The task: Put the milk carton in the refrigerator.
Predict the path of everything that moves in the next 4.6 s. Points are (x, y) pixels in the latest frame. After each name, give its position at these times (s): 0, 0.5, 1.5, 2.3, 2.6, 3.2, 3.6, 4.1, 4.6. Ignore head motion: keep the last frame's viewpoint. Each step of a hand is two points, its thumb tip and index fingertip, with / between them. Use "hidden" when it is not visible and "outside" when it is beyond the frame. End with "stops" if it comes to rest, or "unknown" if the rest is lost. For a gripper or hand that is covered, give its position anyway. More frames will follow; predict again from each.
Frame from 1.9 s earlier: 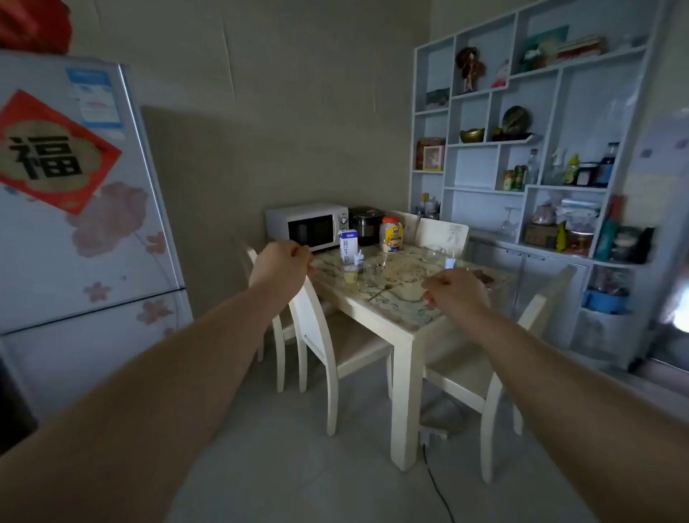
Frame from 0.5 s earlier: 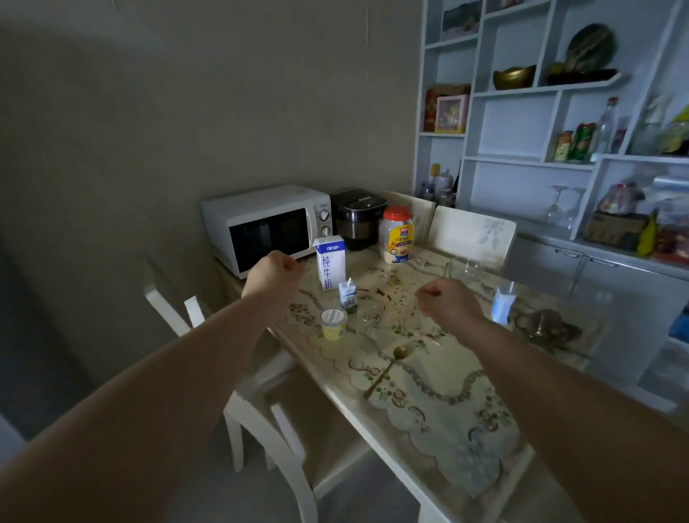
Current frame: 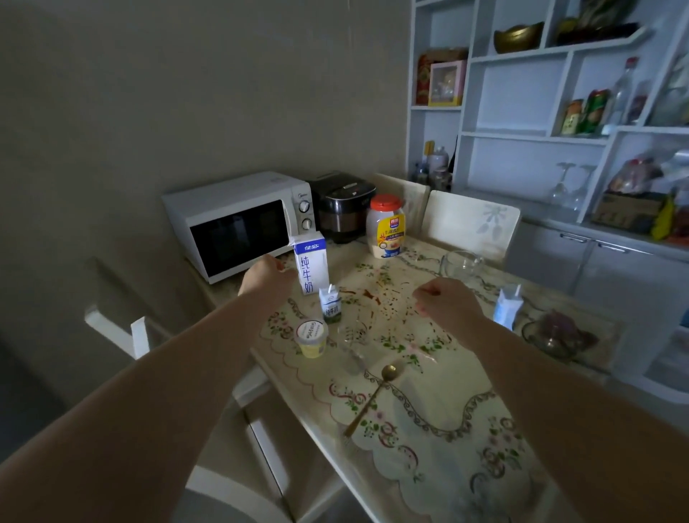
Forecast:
white and blue milk carton: (311, 263) (311, 263) (311, 259) (304, 235) (294, 232) (198, 308) (6, 409) outside hidden
left hand: (289, 270)/(284, 276) (293, 245)/(279, 243) (311, 251)/(300, 241) (309, 220)/(294, 212) (299, 214)/(280, 206) (199, 268)/(163, 260) outside outside unknown
right hand: (415, 291)/(412, 302) (375, 254)/(374, 264) (351, 261)/(352, 265) (345, 249)/(345, 255) (346, 250)/(345, 260) (282, 307)/(281, 321) (153, 365)/(154, 384) outside unknown

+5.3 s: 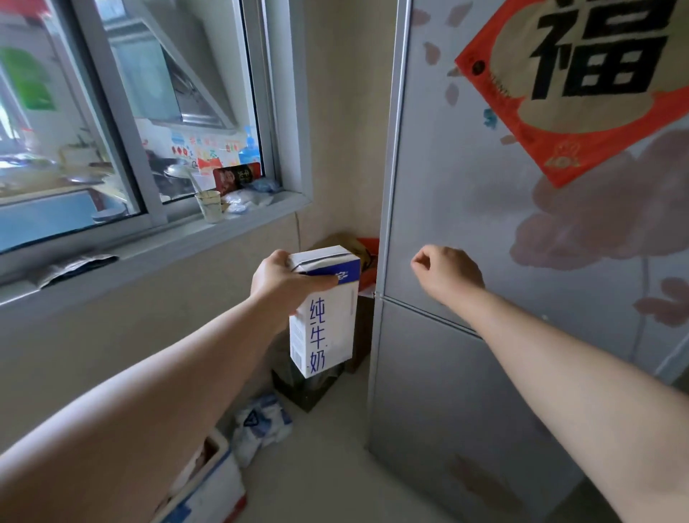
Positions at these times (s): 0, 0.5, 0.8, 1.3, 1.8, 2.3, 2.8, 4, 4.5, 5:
white and blue milk carton: (324, 313) (296, 262) (291, 241) (317, 236) (313, 242) (307, 242) (305, 257) (236, 395) (285, 371) (519, 299)
upper refrigerator door with red decoration: (549, 151) (549, 151) (549, 151) (549, 151) (530, 156) (535, 161) (538, 162) outside outside outside
left hand: (336, 276)/(304, 266) (306, 234)/(287, 224) (302, 217)/(289, 210) (328, 218)/(314, 209) (323, 224)/(310, 215) (321, 223)/(310, 214) (325, 234)/(311, 222) (290, 359)/(276, 321) (344, 335)/(315, 294) (586, 275)/(541, 244)
right hand: (418, 257)/(415, 263) (374, 225)/(371, 213) (372, 208)/(368, 198) (379, 202)/(386, 201) (391, 206)/(392, 207) (373, 215)/(376, 216) (358, 254)/(355, 243) outside/(446, 512) outside (568, 502)/(576, 491)

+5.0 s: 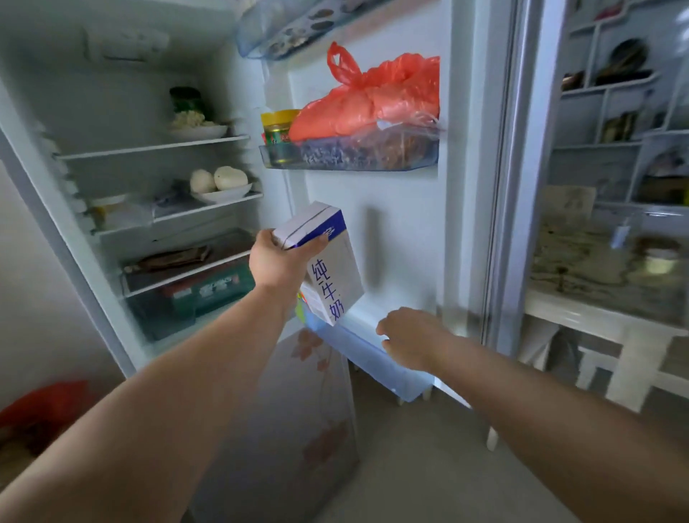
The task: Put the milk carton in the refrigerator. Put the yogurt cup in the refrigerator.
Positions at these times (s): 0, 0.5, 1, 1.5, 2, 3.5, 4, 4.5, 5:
white and blue milk carton: (324, 264) (355, 282) (354, 293) (350, 277) (355, 292) stops
left hand: (325, 239)/(294, 240) (361, 254)/(334, 256) (361, 259)/(339, 267) (392, 259)/(386, 257) (614, 301)/(611, 302) (618, 245)/(618, 244) (636, 238)/(636, 237) (621, 248)/(620, 246) (605, 251)/(607, 249)
right hand: (390, 335)/(384, 333) (413, 333)/(416, 338) (427, 327)/(431, 337) (472, 330)/(470, 333) (671, 351)/(640, 339) outside/(688, 252) (676, 250)/(686, 245) (652, 257)/(677, 247) (646, 256)/(667, 252)

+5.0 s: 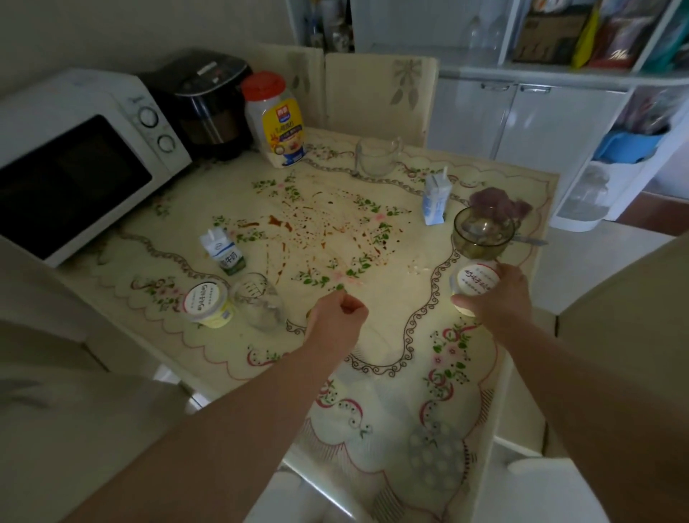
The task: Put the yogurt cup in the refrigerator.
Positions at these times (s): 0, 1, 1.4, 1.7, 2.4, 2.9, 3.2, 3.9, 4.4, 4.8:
yellow yogurt cup with white lid: (475, 286) (298, 315) (284, 312) (288, 313) (267, 387) outside outside hidden hidden hidden
yellow yogurt cup with white lid: (207, 303) (207, 303) (208, 299) (201, 297) (95, 425) outside hidden hidden hidden hidden
left hand: (363, 308)/(362, 309) (195, 324)/(163, 315) (222, 314)/(186, 285) (219, 312)/(182, 284) (157, 437)/(89, 388) outside outside unknown
right hand: (445, 299)/(489, 269) (272, 350)/(301, 283) (253, 340)/(287, 275) (256, 341)/(292, 277) (232, 459)/(267, 347) outside outside unknown

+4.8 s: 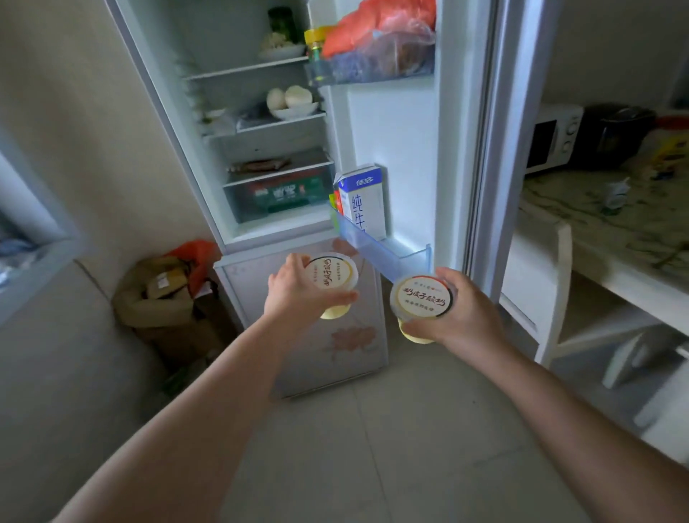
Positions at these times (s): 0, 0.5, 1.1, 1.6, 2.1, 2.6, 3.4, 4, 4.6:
upper refrigerator door with red decoration: (425, 113) (425, 113) (425, 113) (425, 113) (425, 113) (425, 113) (425, 113) (425, 113) (408, 109)
yellow yogurt cup with white lid: (422, 303) (417, 263) (407, 249) (413, 258) (405, 253) (401, 245) (394, 240) (396, 233) (401, 251)
yellow yogurt cup with white lid: (332, 279) (351, 202) (367, 193) (352, 217) stops
left hand: (357, 292)/(311, 258) (375, 221)/(343, 196) (396, 220)/(372, 197) (392, 248)/(378, 217) (393, 236)/(394, 236) (376, 209)/(382, 215) (387, 225)/(383, 231) (387, 214)/(377, 217) (384, 226)/(381, 229)
right hand: (399, 328)/(432, 271) (397, 286)/(428, 232) (384, 267)/(419, 220) (382, 271)/(427, 230) (375, 265)/(420, 226) (374, 258)/(417, 216) (372, 258)/(409, 207) (443, 256)/(477, 218) (450, 265)/(487, 231)

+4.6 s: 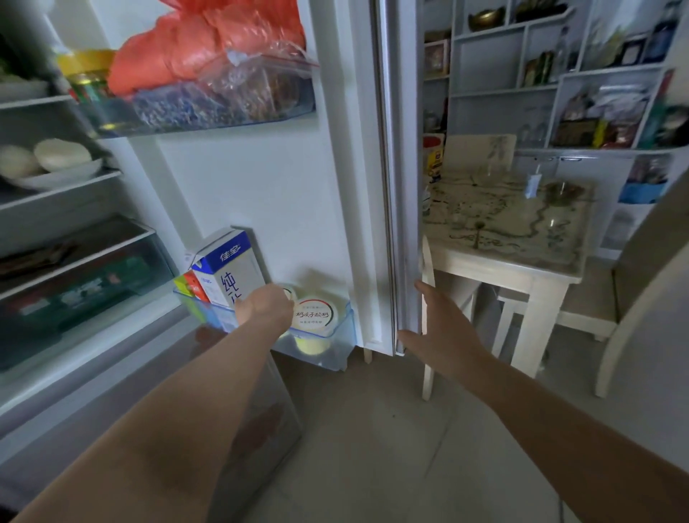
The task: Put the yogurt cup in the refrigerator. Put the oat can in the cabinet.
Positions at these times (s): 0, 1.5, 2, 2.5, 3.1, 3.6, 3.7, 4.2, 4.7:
upper refrigerator door with red decoration: (264, 156) (241, 163) (114, 209) outside outside outside outside outside outside
left hand: (281, 300)/(276, 305) (230, 393)/(240, 392) (44, 516)/(70, 509) outside/(20, 496) (8, 385)/outside outside outside (7, 338)/outside (192, 304)/(188, 288)
right hand: (399, 327)/(415, 274) (375, 356)/(379, 311) (247, 476)/(251, 412) (160, 476)/(153, 422) (144, 346)/(128, 320) (152, 317)/(141, 295) (149, 315)/(139, 294) (137, 331)/(136, 308) (277, 325)/(279, 305)

